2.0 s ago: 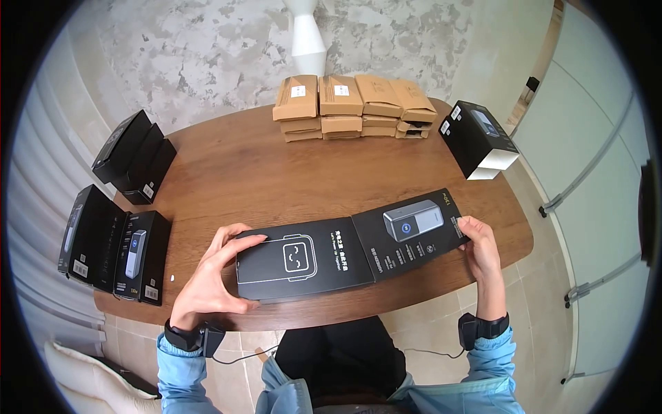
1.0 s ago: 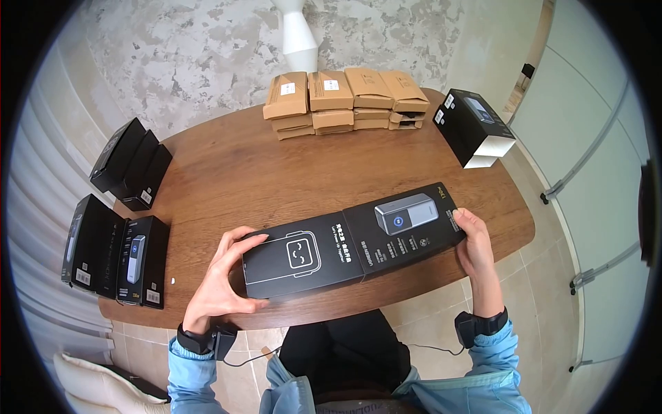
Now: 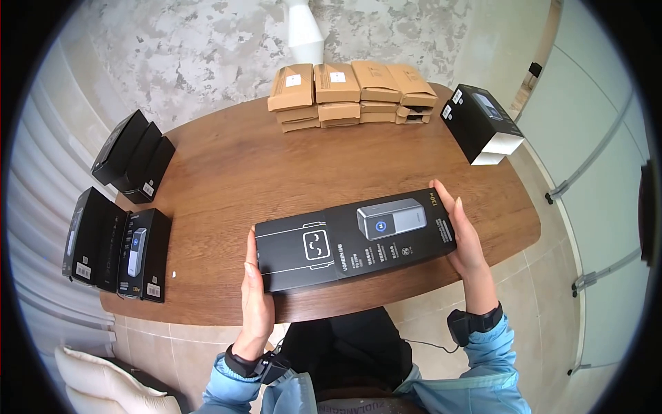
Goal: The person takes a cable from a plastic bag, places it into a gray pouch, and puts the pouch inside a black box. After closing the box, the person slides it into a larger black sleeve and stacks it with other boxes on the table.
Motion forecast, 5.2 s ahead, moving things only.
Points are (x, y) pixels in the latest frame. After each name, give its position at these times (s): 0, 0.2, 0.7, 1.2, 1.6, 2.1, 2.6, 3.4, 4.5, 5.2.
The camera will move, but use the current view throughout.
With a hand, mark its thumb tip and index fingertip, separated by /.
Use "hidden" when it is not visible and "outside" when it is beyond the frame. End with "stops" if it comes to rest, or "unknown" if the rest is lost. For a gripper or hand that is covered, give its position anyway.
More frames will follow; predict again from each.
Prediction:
black inner box with robot drawing: (308, 249) (294, 255) hidden hidden hidden hidden hidden hidden hidden hidden
black printed charger sleeve: (391, 232) (373, 237) (353, 243) (231, 224) (120, 248) stops
black inner box with robot drawing: (120, 145) (120, 145) (120, 145) (120, 145) (120, 145) (120, 145) (120, 145) (131, 122) (270, 246) (276, 260)
black printed charger sleeve: (486, 118) (486, 118) (486, 118) (486, 118) (486, 118) (486, 118) (486, 118) (486, 118) (415, 215) (389, 222)
left hand: (242, 262)/(256, 231) (258, 266)/(269, 230) (330, 296)/(293, 226) (230, 296)/(182, 247) (129, 288)/(95, 274) (131, 280)/(98, 275) (97, 135)/(81, 124) (118, 138)/(108, 124) (254, 303)/(239, 251) (247, 310)/(245, 263)
right hand: (460, 196)/(434, 184) (443, 201)/(420, 187) (426, 208)/(407, 192) (435, 207)/(408, 191) (435, 205)/(411, 186) unknown

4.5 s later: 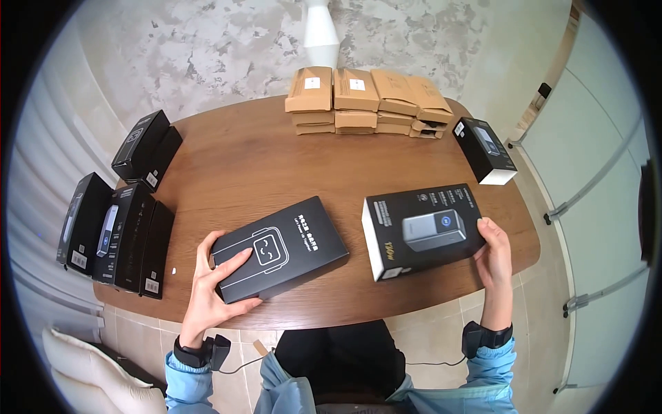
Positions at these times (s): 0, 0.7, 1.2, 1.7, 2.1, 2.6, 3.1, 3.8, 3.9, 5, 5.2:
black inner box with robot drawing: (279, 252) (286, 267) (290, 267) (292, 265) (287, 273) hidden hidden hidden hidden hidden hidden
black printed charger sleeve: (424, 230) (398, 235) (394, 240) (391, 239) (365, 253) (356, 260) (89, 222) (100, 225) stops
black inner box with robot drawing: (141, 144) (141, 144) (141, 144) (141, 144) (141, 144) (141, 144) (141, 144) (141, 144) (141, 144) (150, 132) (159, 122)
left hand: (261, 308)/(249, 254) (253, 315)/(255, 268) (263, 314)/(264, 265) (251, 288)/(234, 230) (273, 287)/(264, 233) (323, 321)/(299, 245) (107, 285)/(62, 266) (98, 268)/(58, 263) (97, 258)/(52, 248) (152, 148)/(132, 140) (159, 138)/(140, 128)
right hand: (483, 218)/(477, 228) (455, 221)/(447, 228) (451, 224)/(441, 230) (464, 202)/(446, 186) (435, 216)/(413, 198) (420, 220)/(396, 202) (432, 219)/(408, 198) (431, 228)/(409, 209) (432, 230)/(411, 210) (423, 234)/(416, 213) (419, 235)/(409, 212)

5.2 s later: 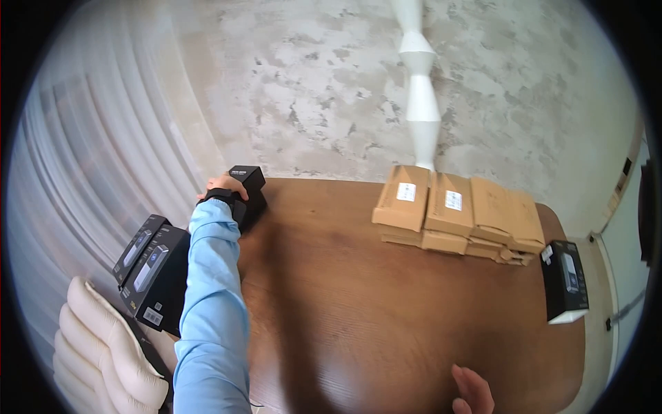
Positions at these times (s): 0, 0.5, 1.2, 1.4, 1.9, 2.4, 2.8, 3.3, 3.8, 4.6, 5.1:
black inner box with robot drawing: (243, 184) (435, 283) (349, 372) (343, 379) (328, 385) (334, 391) (324, 410) hidden hidden hidden hidden
black printed charger sleeve: (565, 280) (565, 280) (539, 331) (488, 362) (460, 367) (449, 370) (416, 372) (408, 374) (284, 311) (258, 310) (258, 310)
black sleeved charger box: (253, 210) (253, 210) (253, 210) (253, 210) (253, 210) (253, 210) (253, 210) (253, 210) (253, 210) (253, 210) (240, 207)
left hand: (241, 199)/(225, 180) (397, 282)/(401, 186) (293, 398)/(317, 343) (297, 396)/(315, 356) (282, 403)/(301, 363) (300, 413)/(323, 365) outside/(322, 357) outside/(351, 391) (253, 381)/(222, 348) (312, 287)/(306, 239) (246, 230)/(225, 196)
right hand: (456, 393)/(459, 367) (573, 344)/(568, 332) (571, 364)/(564, 362) (536, 386)/(527, 387) (512, 387)/(501, 387) (506, 385)/(502, 368) (487, 383)/(475, 352) (470, 391)/(457, 357) (474, 399)/(463, 361) (462, 406)/(462, 381) (456, 411)/(454, 393)

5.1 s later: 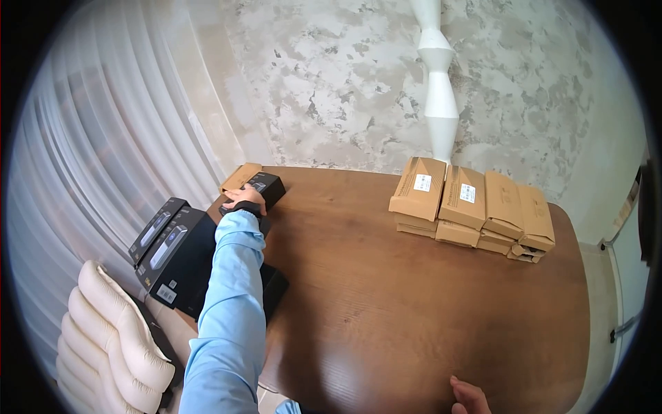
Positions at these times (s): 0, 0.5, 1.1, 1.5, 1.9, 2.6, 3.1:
black printed charger sleeve: hidden hidden hidden hidden hidden (185, 301) (235, 296)
black printed charger sleeve: (178, 259) (178, 259) (178, 259) (178, 259) (178, 259) (175, 256) (220, 242)
black printed charger sleeve: (271, 290) (271, 290) (271, 290) (271, 290) (278, 305) (292, 336) (341, 320)
black sleeved charger box: (259, 194) (272, 189) (318, 186) (229, 294) (198, 313) (232, 294) (286, 271)
black sleeved charger box: hidden hidden hidden hidden hidden (194, 316) (242, 309)
black sleeved charger box: (155, 230) (155, 230) (155, 230) (155, 230) (155, 230) (157, 234) (189, 227)
black sleeved charger box: hidden hidden hidden hidden hidden (154, 279) (189, 279)
black sleeved charger box: hidden hidden hidden hidden hidden (162, 291) (195, 290)
left hand: (264, 216)/(244, 183) (276, 201)/(259, 183) (313, 182)/(308, 169) (240, 331)/(211, 282) (204, 332)/(186, 313) (152, 258)/(170, 253) (176, 268)/(198, 254)
right hand: (459, 402)/(459, 384) (460, 400)/(460, 382) (457, 405)/(455, 391) (458, 402)/(456, 390) (395, 406)/(402, 385) (210, 349)/(245, 302) (278, 330)/(323, 268)

